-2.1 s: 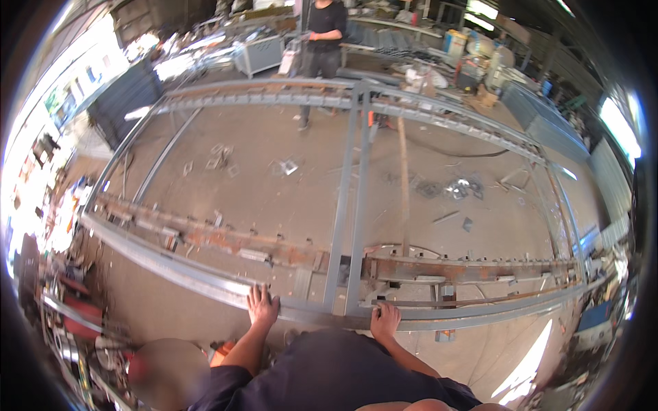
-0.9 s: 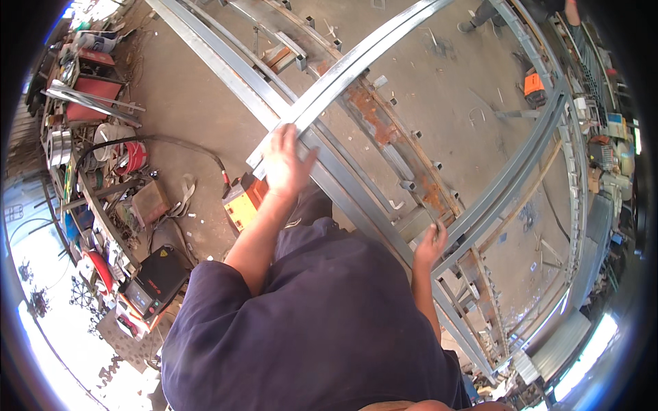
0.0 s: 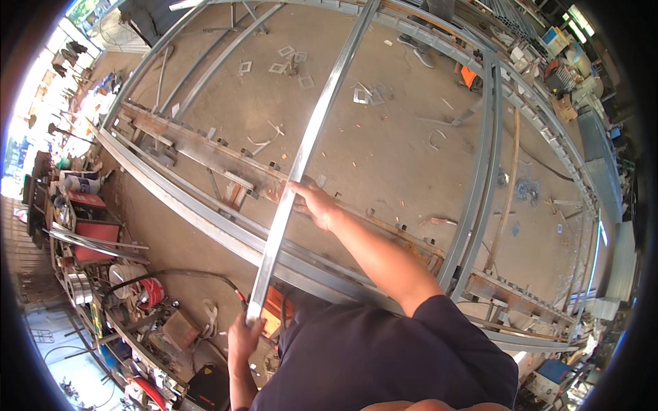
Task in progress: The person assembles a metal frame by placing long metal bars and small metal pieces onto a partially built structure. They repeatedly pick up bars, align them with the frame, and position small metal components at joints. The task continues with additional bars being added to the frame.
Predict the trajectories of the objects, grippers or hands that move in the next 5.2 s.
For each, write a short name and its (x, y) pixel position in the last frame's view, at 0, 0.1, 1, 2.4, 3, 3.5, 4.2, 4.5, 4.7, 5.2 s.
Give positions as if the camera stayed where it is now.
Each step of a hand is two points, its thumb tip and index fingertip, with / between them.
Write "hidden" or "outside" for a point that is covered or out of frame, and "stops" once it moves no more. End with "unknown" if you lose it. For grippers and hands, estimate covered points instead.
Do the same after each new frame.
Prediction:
long galvanized square metal bar: (306, 149) (310, 158) (555, 233) (554, 344) (559, 328) (552, 318) (548, 307) (538, 305) (532, 305) (533, 311)
left hand: (264, 322)/(250, 318) (269, 331)/(253, 325) (456, 153)/(515, 157) (389, 311)/(387, 300) (454, 299)/(466, 287) (468, 302)/(475, 287) (480, 306)/(484, 293) (482, 309)/(488, 297) (484, 308)/(491, 297) (471, 300)/(479, 288)
right hand: (292, 182)/(290, 185) (287, 176)/(287, 180) (470, 296)/(487, 281) (550, 333)/(550, 325) (542, 311)/(539, 310) (536, 308)/(534, 309) (529, 304)/(537, 301) (502, 312)/(506, 303) stops

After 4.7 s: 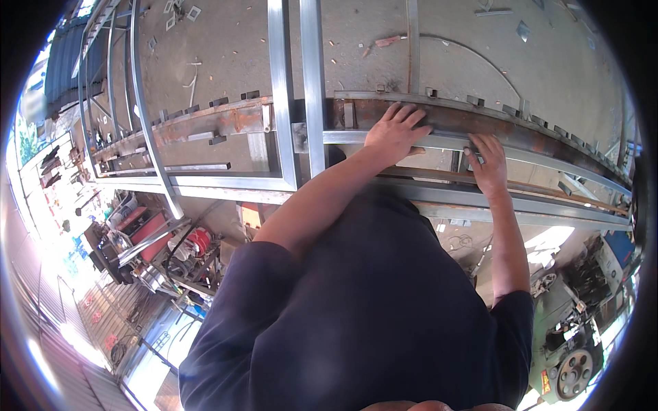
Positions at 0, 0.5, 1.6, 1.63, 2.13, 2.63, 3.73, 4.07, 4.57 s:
long galvanized square metal bar: (488, 147) (503, 150) (488, 121) (487, 120) (478, 116) (518, 130) stops
long galvanized square metal bar: (142, 113) (142, 113) (142, 113) (142, 113) (142, 113) (156, 97) (165, 66) (177, 81) (166, 133)
left hand: (421, 149)/(429, 127) (392, 139)/(397, 117) (405, 114)/(412, 93) (405, 115)/(412, 93) (296, 121)/(277, 95) (195, 198)/(191, 201) (193, 133)/(213, 126) (183, 86)/(195, 93) (168, 132)/(170, 133)
right hand: (469, 151)/(472, 136) (472, 151)/(474, 130) (478, 130)/(478, 110) (478, 130)/(478, 109) (470, 131)/(476, 112) (285, 150)/(291, 132) (235, 186)/(241, 152) (293, 248)/(300, 222) (308, 204)/(306, 185)

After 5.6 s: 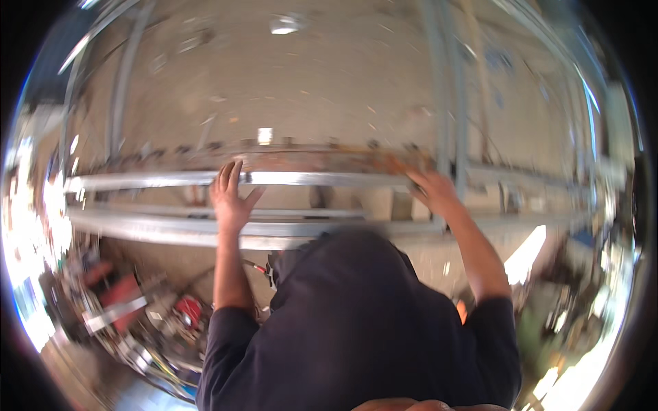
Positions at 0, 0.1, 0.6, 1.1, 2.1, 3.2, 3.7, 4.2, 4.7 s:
long galvanized square metal bar: (262, 178) (277, 179) (275, 168) (272, 158) (53, 202) stops
left hand: (251, 186)/(230, 167) (251, 190)/(245, 168) (245, 175)/(244, 157) (249, 166)/(247, 149) (287, 286)/(292, 284) (177, 306)/(184, 306) (120, 287)/(124, 287) (88, 270)/(92, 271) (67, 246)/(70, 247)
right hand: (413, 194)/(409, 174) (405, 192)/(404, 173) (391, 181)/(392, 163) (391, 172)/(393, 154) (387, 157)/(387, 140) (94, 254)/(94, 249) (78, 239)/(79, 233) (53, 228)/(54, 224) (49, 198)/(51, 196)

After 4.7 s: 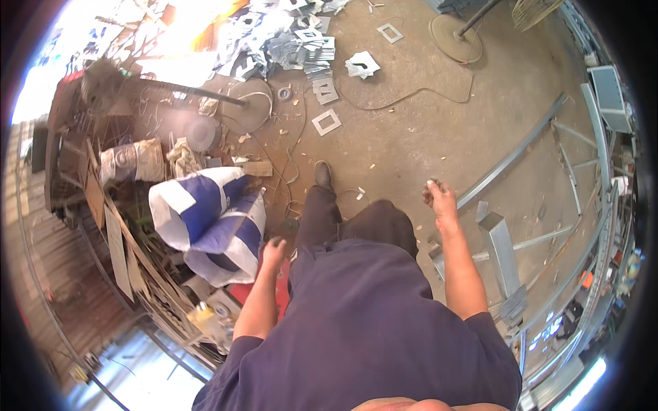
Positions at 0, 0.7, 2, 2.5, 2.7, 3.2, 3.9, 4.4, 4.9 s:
stack of square metal cutout plates: (362, 65) (362, 65) (354, 74) (360, 78) (368, 111) (414, 259) (428, 378) (467, 381) (485, 375)
square metal plate with cutout: hidden hidden hidden hidden hidden hidden hidden outside (495, 381)
left hand: (286, 243)/(282, 241) (310, 128)/(302, 116) (308, 102)/(297, 94) (349, 85)/(344, 72) (367, 108)/(364, 107) (411, 244)/(411, 246) (424, 368)/(416, 364) (461, 387)/(458, 384) (492, 374)/(487, 370)
right hand: (426, 182)/(426, 179) (364, 88)/(368, 101) (355, 79)/(363, 86) (360, 79)/(362, 88) (381, 108)/(381, 125) (405, 285)/(420, 281) (422, 396)/(427, 391) outside (490, 385)/(492, 380)

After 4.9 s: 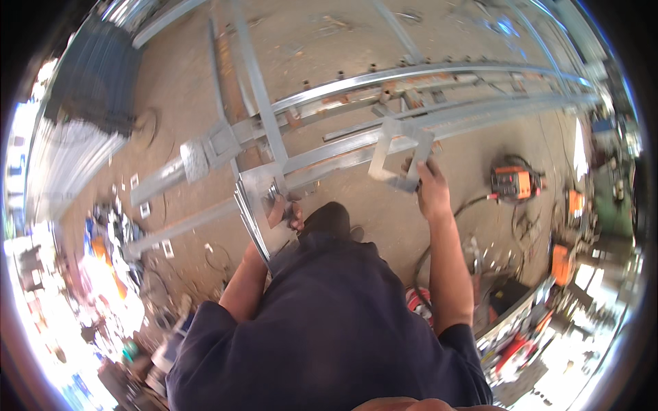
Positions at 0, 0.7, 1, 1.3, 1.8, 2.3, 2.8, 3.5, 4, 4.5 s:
long galvanized square metal bar: (411, 72) (411, 72) (411, 72) (411, 72) (411, 72) (411, 72) (428, 80) (440, 81) stops
stack of square metal cutout plates: (262, 214) (340, 207) (351, 205) (367, 176) (427, 154) (433, 138) (390, 162) (411, 138) (473, 140) (487, 121)
square metal plate with cutout: (400, 154) (384, 107) (372, 110) stops
square metal plate with cutout: hidden hidden hidden hidden hidden hidden (404, 129) (422, 112) (479, 91) (474, 89)
left hand: (278, 195)/(294, 196) (338, 180)/(348, 177) (349, 179)/(358, 173) (376, 150)/(377, 152) (415, 145)/(412, 142) (431, 133)/(418, 131) (401, 143)/(399, 149) (425, 125)/(412, 118) (475, 126)/(467, 125) (491, 111)/(483, 110)
right hand: (418, 163)/(412, 157) (388, 108)/(391, 103) (385, 110)/(392, 101) (403, 155)/(387, 142) (454, 146)/(446, 145) (460, 129)/(451, 124) (399, 90)/(391, 75) (430, 87)/(421, 92) (493, 100)/(489, 101) (477, 102)/(477, 103)

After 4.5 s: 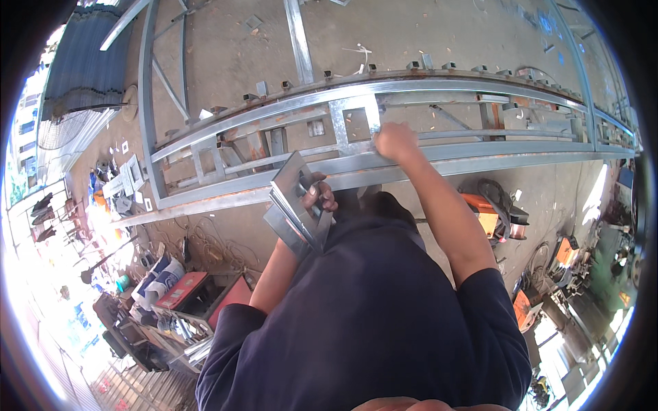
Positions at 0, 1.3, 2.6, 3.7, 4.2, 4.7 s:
stack of square metal cutout plates: (298, 203) (433, 160) (475, 127) (548, 154) (570, 135) (600, 158)
square metal plate with cutout: hidden (514, 132) (512, 123) (555, 122) (568, 124) (568, 124)
left hand: (313, 188)/(321, 176) (454, 148)/(449, 152) (485, 132)/(479, 141) (551, 146)/(548, 147) (578, 130)/(572, 129) (607, 160)/(600, 156)
right hand: (374, 136)/(385, 132) (518, 139)/(512, 142) (511, 118)/(504, 116) (558, 125)/(560, 121) (575, 151)/(566, 141) (601, 167)/(597, 165)

